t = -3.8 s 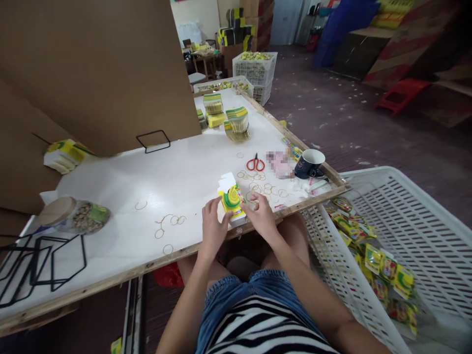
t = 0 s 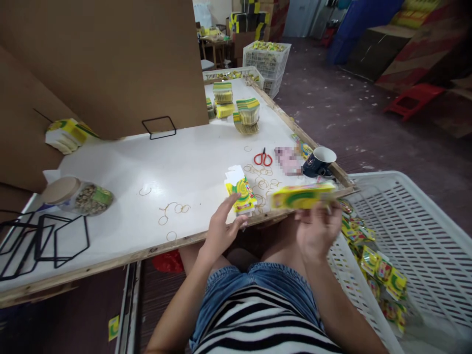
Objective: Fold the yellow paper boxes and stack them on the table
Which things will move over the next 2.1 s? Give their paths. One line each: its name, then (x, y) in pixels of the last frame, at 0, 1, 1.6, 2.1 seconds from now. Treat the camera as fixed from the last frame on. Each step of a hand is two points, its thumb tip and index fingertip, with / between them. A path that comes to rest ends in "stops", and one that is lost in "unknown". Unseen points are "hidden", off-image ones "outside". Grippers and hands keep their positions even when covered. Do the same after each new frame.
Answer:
yellow paper box: (240, 194) (235, 218) (240, 219) (246, 237)
left hand: (246, 217)/(243, 198) (230, 220)/(240, 209) (239, 225)/(229, 197) (246, 240)/(242, 211)
right hand: (314, 202)/(315, 197) (244, 215)/(244, 211) (246, 222)/(251, 198) (256, 216)/(252, 203)

